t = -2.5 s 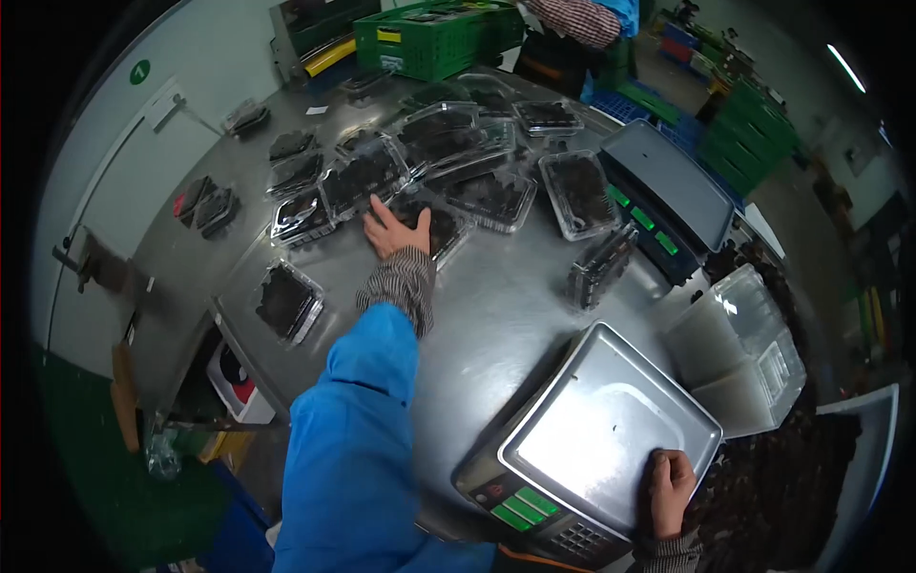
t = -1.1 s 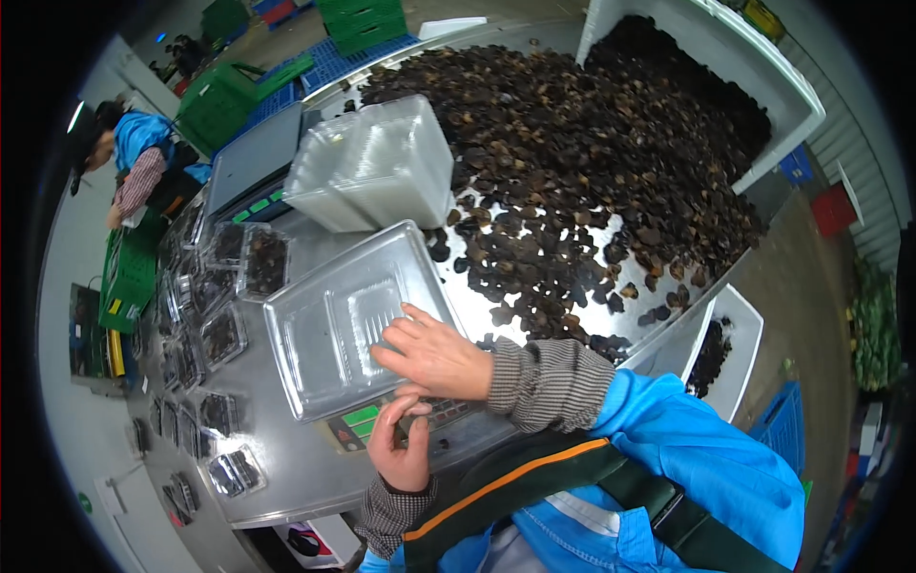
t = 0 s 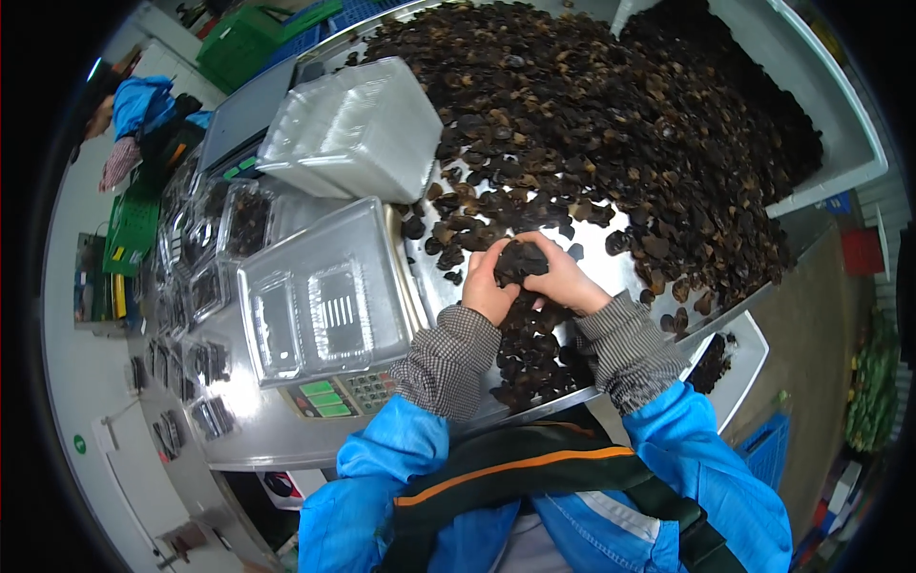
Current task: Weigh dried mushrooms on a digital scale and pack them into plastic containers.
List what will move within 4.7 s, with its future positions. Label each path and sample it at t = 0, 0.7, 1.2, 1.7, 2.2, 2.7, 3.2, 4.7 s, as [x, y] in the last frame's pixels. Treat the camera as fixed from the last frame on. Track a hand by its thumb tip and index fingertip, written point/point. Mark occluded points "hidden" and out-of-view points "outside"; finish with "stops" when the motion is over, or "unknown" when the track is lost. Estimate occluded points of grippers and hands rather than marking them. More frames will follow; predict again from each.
clear plastic clamshell container: [315, 315] [315, 315] [315, 315] [315, 315] [315, 315] [315, 315] [309, 321] [237, 336]
handful of dried mushrooms: [520, 262] [316, 305] [338, 298] [351, 299] [351, 299] [351, 299] [351, 299] [249, 329]
left hand: [513, 287]/[505, 239] [322, 337]/[290, 292] [348, 335]/[334, 302] [288, 349]/[270, 331] [258, 374]/[254, 362] [257, 365]/[274, 358] [251, 359]/[272, 347] [227, 357]/[236, 338]
right hand: [524, 283]/[513, 240] [331, 335]/[296, 283] [513, 236]/[505, 210] [375, 286]/[360, 261] [453, 300]/[453, 277] [416, 332]/[417, 314] [363, 288]/[367, 272] [304, 237]/[307, 218]

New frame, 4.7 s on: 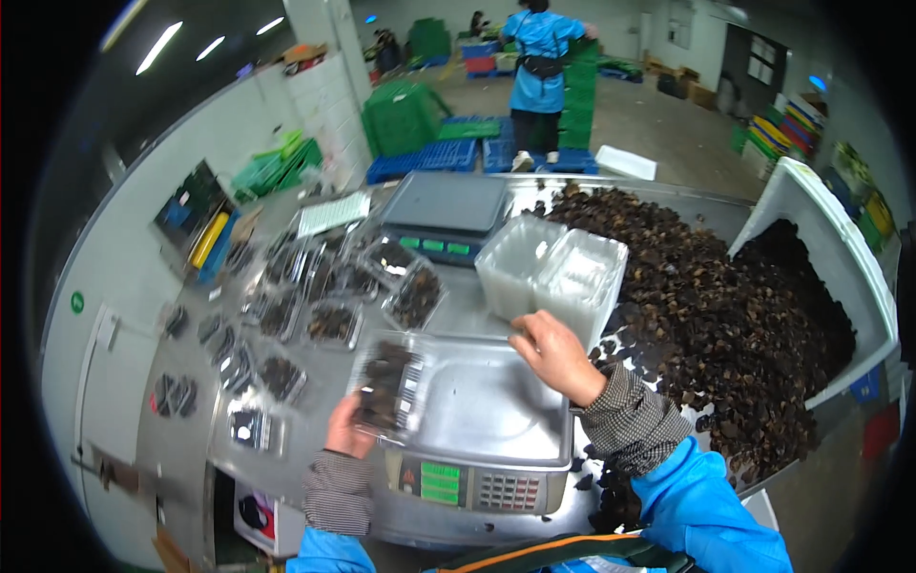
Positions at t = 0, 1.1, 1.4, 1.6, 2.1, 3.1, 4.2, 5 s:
left hand: [350, 396]/[364, 384] [549, 494]/[564, 486] [571, 494]/[576, 484] [587, 496]/[591, 487] [627, 493]/[625, 482] [630, 475]/[653, 425] [635, 465]/[650, 422] [635, 478]/[653, 423]
right hand: [516, 345]/[522, 331] [562, 443]/[579, 418] [740, 410]/[767, 390] [741, 421]/[763, 406] [654, 467]/[675, 433] [676, 478]/[693, 435] [768, 485]/[764, 488] [681, 487]/[707, 439]

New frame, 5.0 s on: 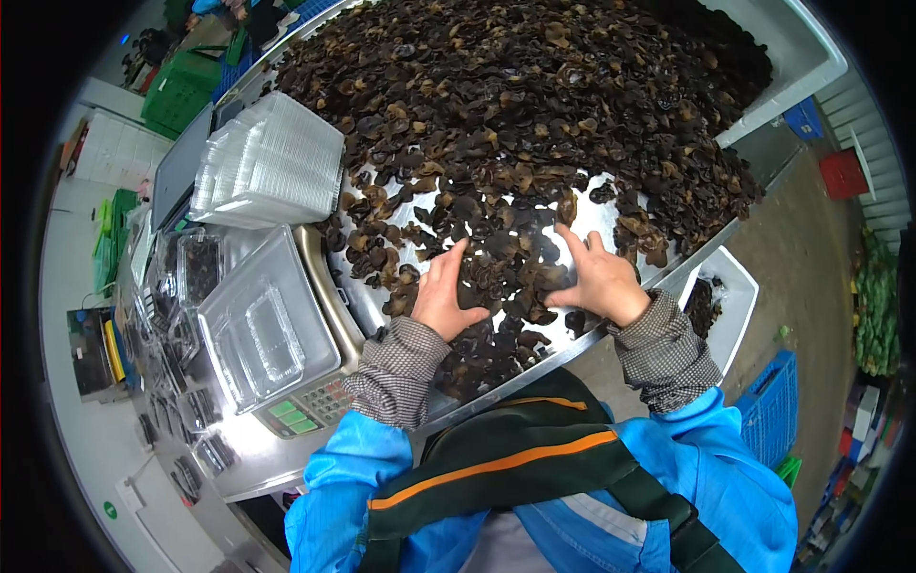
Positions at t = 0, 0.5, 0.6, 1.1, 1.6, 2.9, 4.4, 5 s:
clear plastic clamshell container: [261, 341] [261, 341] [261, 341] [261, 341] [261, 341] [261, 341] [255, 338] [286, 318]
handful of dried mushrooms: [508, 275] [490, 270] [465, 269] [259, 320] [256, 345] [241, 355] [241, 355] [258, 334]
left hand: [482, 311]/[463, 238] [478, 299]/[470, 239] [452, 299]/[442, 237] [272, 347]/[240, 303] [255, 366]/[238, 346] [248, 401]/[245, 395] [220, 406]/[229, 374] [303, 376]/[273, 361]
right hand: [549, 303]/[559, 226] [490, 300]/[486, 243] [466, 303]/[459, 240] [280, 344]/[249, 287] [267, 336]/[260, 311] [281, 307]/[271, 282] [248, 329]/[244, 321] [269, 248]/[281, 266]

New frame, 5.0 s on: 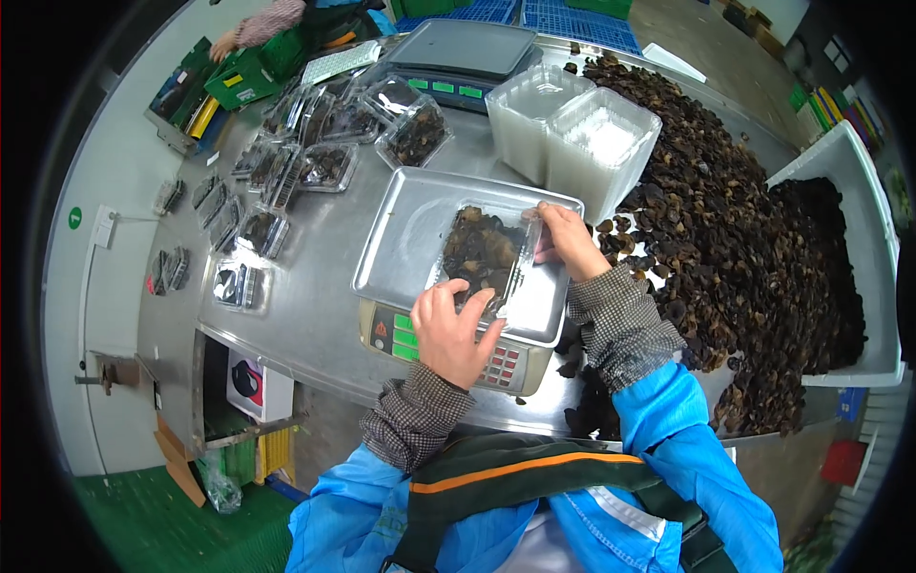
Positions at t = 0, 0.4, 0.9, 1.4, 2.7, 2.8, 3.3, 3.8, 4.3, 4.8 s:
clear plastic clamshell container: [484, 258] [456, 255] stops
brown mushroom piece: hidden hidden [492, 210] [488, 279] [526, 311] [525, 311] [516, 302] [549, 322] hidden hidden
left hand: [492, 325]/[486, 291] [372, 271]/[377, 252] [363, 276]/[373, 264] [472, 290]/[468, 253] [516, 313]/[515, 292] [515, 313]/[515, 292] [492, 295]/[504, 280] [532, 322]/[537, 297] [567, 372]/[576, 373] [391, 295]/[378, 285]
right hand: [543, 202]/[526, 220] [500, 216]/[490, 196] [497, 230]/[507, 224] [495, 303]/[500, 298] [546, 309]/[553, 308] [546, 308]/[553, 308] [562, 305]/[564, 300] [564, 325]/[568, 317] [713, 472]/[723, 471] [638, 365]/[650, 361]

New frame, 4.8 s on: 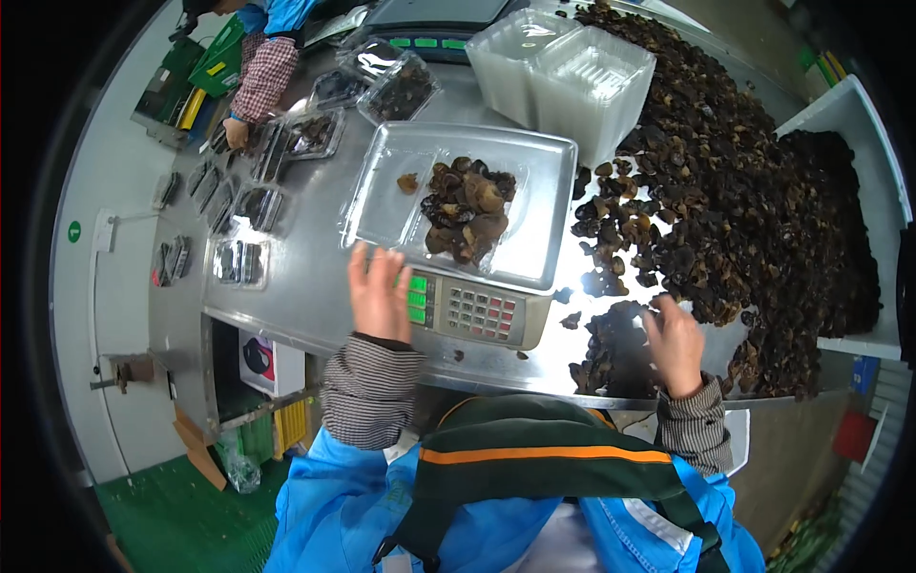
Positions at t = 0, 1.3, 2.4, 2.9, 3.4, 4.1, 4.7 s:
clear plastic clamshell container: [437, 208] [466, 210] [295, 186] stops
clear plastic clamshell container: hidden hidden [567, 56] [559, 61] [456, 210] stops
handful of dried mushrooms: [467, 209] [464, 208] [294, 186] stops
left hand: [377, 251]/[367, 243] [459, 275]/[438, 236] [296, 213]/[285, 224] [403, 250]/[392, 218] [545, 315]/[553, 301] [615, 340]/[619, 328] [630, 323]/[634, 310]
right hand: [646, 316]/[658, 311] [527, 170]/[523, 176] [565, 105]/[576, 94] [543, 120]/[542, 113] [579, 262]/[604, 231] [661, 286]/[681, 261] [646, 265]/[667, 237]

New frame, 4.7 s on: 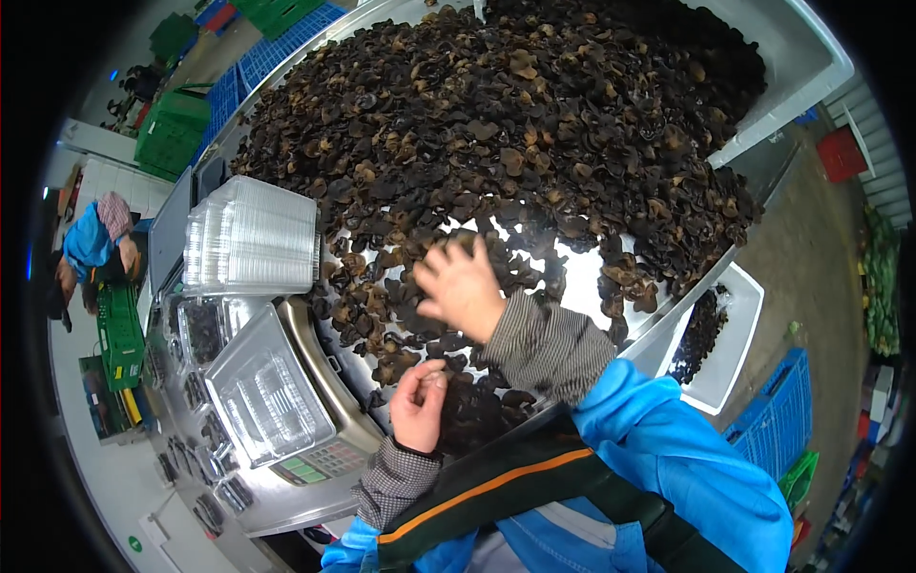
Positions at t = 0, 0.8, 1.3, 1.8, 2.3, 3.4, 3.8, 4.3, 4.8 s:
clear plastic clamshell container: [269, 401] [269, 401] [269, 401] [269, 401] [269, 401] [269, 401] [272, 402] [290, 371] [288, 366]
handful of dried mushrooms: hidden [456, 307] [372, 338] [279, 396] [280, 398] [280, 398] [280, 398] [265, 397] [265, 392]
left hand: [440, 380]/[438, 364] [448, 335]/[436, 279] [363, 369]/[341, 328] [289, 423]/[244, 392] [264, 450]/[240, 437] [251, 455]/[261, 446] [231, 468]/[242, 442] [303, 434]/[267, 426] [300, 434]/[268, 430]
right hand: [425, 307]/[422, 264] [472, 334]/[455, 277] [376, 368]/[352, 313] [289, 409]/[255, 376] [319, 375]/[311, 357] [295, 363]/[295, 337] [323, 315]/[329, 299] [287, 336]/[294, 339] [294, 343]/[304, 339]

